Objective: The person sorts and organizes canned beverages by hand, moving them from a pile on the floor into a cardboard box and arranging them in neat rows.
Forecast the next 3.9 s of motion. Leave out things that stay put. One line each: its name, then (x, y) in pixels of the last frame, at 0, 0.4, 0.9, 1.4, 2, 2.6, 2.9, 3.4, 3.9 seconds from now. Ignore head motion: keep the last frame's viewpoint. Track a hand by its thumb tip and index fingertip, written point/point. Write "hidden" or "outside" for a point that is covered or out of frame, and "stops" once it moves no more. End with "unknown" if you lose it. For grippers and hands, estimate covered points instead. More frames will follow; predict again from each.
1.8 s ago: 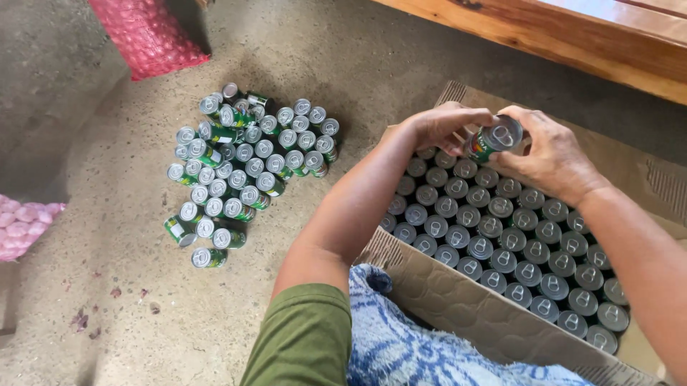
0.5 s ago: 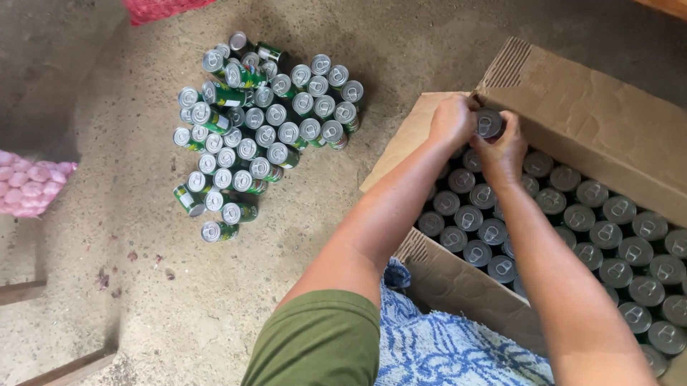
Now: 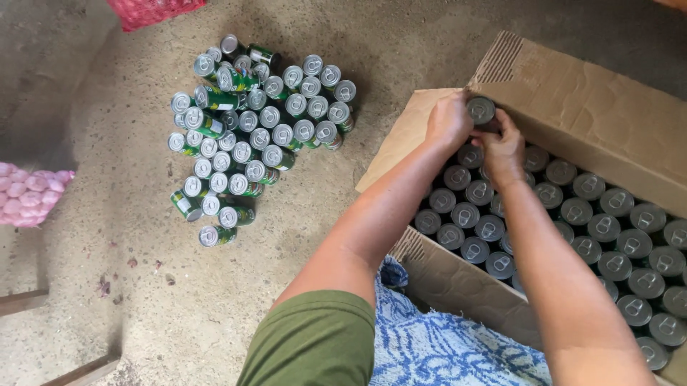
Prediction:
green pull-tab can: (482, 114) (479, 109) (474, 109) (471, 109) (470, 109) (468, 117) (465, 122) (473, 107) (467, 106)
left hand: (465, 111)/(474, 97) (468, 104)/(469, 100) (462, 114)/(464, 109) (460, 113)/(462, 109) (470, 120)/(471, 114) (472, 108)/(473, 105) (467, 105)/(468, 106) (459, 91)/(460, 96) (450, 103)/(450, 92)
right hand: (480, 133)/(484, 109) (482, 143)/(481, 119) (478, 145)/(478, 118) (476, 144)/(476, 120) (475, 138)/(479, 114) stops

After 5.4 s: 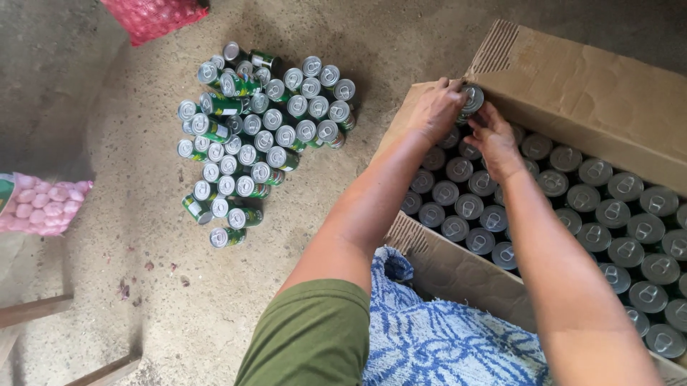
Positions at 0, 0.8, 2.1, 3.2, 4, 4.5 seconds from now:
green pull-tab can: (469, 103) (477, 103) (479, 102) (492, 94) stops
green pull-tab can: (330, 133) (330, 133) (330, 133) (330, 133) (322, 140) (314, 148)
left hand: (457, 105)/(461, 102) (464, 108)/(466, 104) (466, 109)/(467, 102) (405, 122)/(406, 113) (332, 150)/(327, 142) (325, 154)/(322, 147)
right hand: (474, 128)/(476, 100) (486, 108)/(489, 106) (482, 111)/(484, 108) (451, 169)/(450, 160) (368, 177)/(364, 170) (342, 161)/(327, 136)

